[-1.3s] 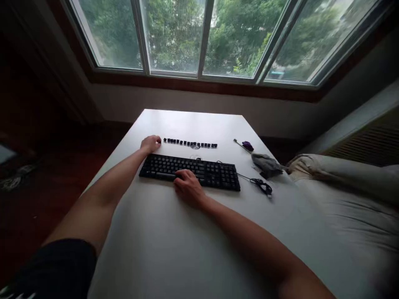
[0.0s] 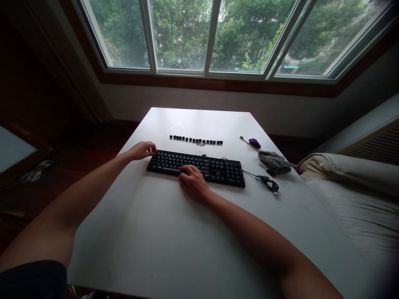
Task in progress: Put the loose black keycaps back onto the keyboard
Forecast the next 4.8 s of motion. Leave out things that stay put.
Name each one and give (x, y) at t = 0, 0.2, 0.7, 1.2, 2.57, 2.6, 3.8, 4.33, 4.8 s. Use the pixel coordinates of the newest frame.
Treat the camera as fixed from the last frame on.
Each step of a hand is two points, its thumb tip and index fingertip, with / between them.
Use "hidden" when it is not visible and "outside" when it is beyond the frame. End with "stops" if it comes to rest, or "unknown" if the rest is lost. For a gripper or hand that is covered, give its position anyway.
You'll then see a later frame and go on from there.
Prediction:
black keycap: (171, 137) (171, 137) (171, 137) (171, 137) (169, 136) (169, 136) (157, 149) stops
left hand: (155, 154)/(155, 153) (156, 155)/(155, 154) (157, 153)/(157, 151) (157, 153)/(156, 152) (171, 138)/(171, 137) (170, 138)/(170, 137) (157, 150)/(158, 150) stops

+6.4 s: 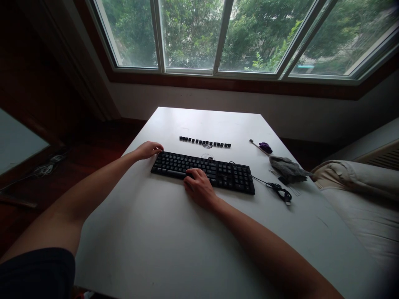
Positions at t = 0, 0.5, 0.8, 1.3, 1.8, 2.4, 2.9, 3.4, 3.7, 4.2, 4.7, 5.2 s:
black keycap: (181, 139) (181, 139) (181, 139) (181, 139) (181, 139) (181, 139) (181, 139) (181, 136) (171, 150) (169, 152) (169, 152) hidden
right hand: (186, 183)/(186, 183) (186, 183)/(186, 183) (186, 183)/(186, 183) (186, 182)/(186, 182) (188, 186)/(185, 180) (186, 179)/(185, 175) (183, 140)/(182, 136) (181, 136)/(181, 136) (171, 150)/(170, 149) (169, 153)/(169, 152) (169, 155)/(169, 153) (185, 139)/(182, 137)

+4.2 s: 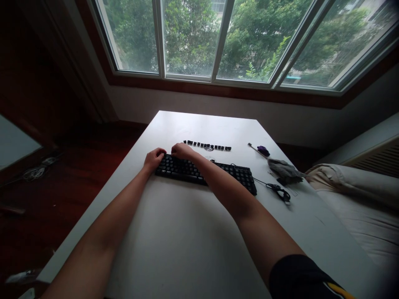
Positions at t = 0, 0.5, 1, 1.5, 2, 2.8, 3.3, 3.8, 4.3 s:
black keycap: (185, 142) (185, 142) (185, 142) (184, 142) (180, 152) (174, 156) (175, 156) hidden hidden
black keycap: (188, 143) (188, 143) (188, 143) (188, 143) (188, 143) (188, 143) (188, 143) (189, 143) (184, 150)
left hand: (163, 155)/(166, 153) (164, 156)/(167, 154) (165, 156)/(167, 154) (164, 155)/(167, 154) (169, 159)/(174, 156) (168, 158)/(171, 155) stops
right hand: (173, 155)/(172, 154) (172, 157)/(173, 155) (188, 142)/(185, 139) (188, 141)/(186, 143) (181, 153)/(179, 151) (177, 157)/(176, 155) (176, 158)/(176, 157) (191, 143)/(189, 141) (186, 151)/(184, 150)

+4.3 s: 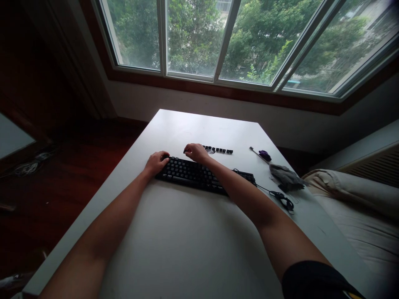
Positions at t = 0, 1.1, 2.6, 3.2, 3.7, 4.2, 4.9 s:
black keycap: hidden (193, 146) (183, 157) hidden hidden hidden hidden
black keycap: (197, 146) (197, 146) (197, 146) (197, 146) (198, 146) (191, 157) (192, 162)
right hand: (186, 153)/(185, 151) (193, 148)/(191, 145) (185, 161)/(185, 159) (187, 155)/(188, 155) (199, 146)/(198, 144) (192, 159)/(190, 158) (192, 163)/(192, 162)

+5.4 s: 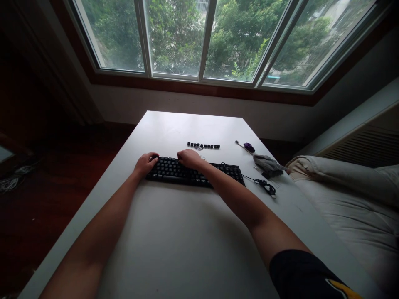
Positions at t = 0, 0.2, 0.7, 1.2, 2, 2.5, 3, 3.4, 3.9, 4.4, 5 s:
black keycap: (188, 145) (188, 145) (188, 145) (187, 144) (183, 160) (183, 160) hidden hidden hidden hidden hidden
black keycap: (192, 145) (192, 145) (192, 145) (192, 145) (192, 145) (192, 145) (192, 145) (192, 145) (188, 150) (188, 159) (187, 160)
left hand: (157, 159)/(159, 158) (157, 159)/(159, 158) (157, 159)/(159, 158) (156, 159)/(159, 157) (179, 179)/(183, 168) stops
right hand: (180, 162)/(180, 160) (181, 156)/(181, 156) (190, 145)/(189, 141) (187, 145)/(187, 143) (184, 161)/(184, 159) (184, 162)/(184, 160) (185, 154)/(186, 155) (192, 148)/(192, 143) (190, 150)/(190, 149) (189, 161)/(188, 160) (188, 162)/(188, 160)

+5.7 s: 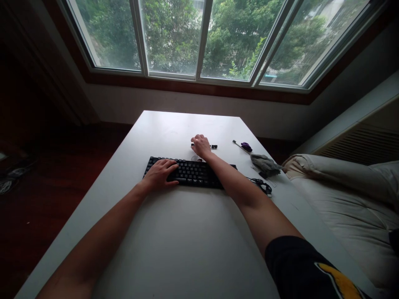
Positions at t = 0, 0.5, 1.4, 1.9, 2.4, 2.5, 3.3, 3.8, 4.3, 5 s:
black keycap: (193, 145) (190, 147) (188, 160) (189, 160) (188, 160) (188, 161) hidden hidden hidden hidden
black keycap: (195, 145) (195, 145) (195, 145) (195, 145) (195, 145) (195, 145) (195, 145) (192, 158) (194, 161) hidden
right hand: (193, 146)/(192, 142) (192, 148)/(191, 146) (190, 162)/(188, 160) (191, 161)/(189, 160) (190, 162)/(189, 160) (189, 162)/(189, 161) (196, 147)/(195, 143) (194, 158)/(192, 157) (195, 163)/(194, 161) (194, 158)/(195, 158)

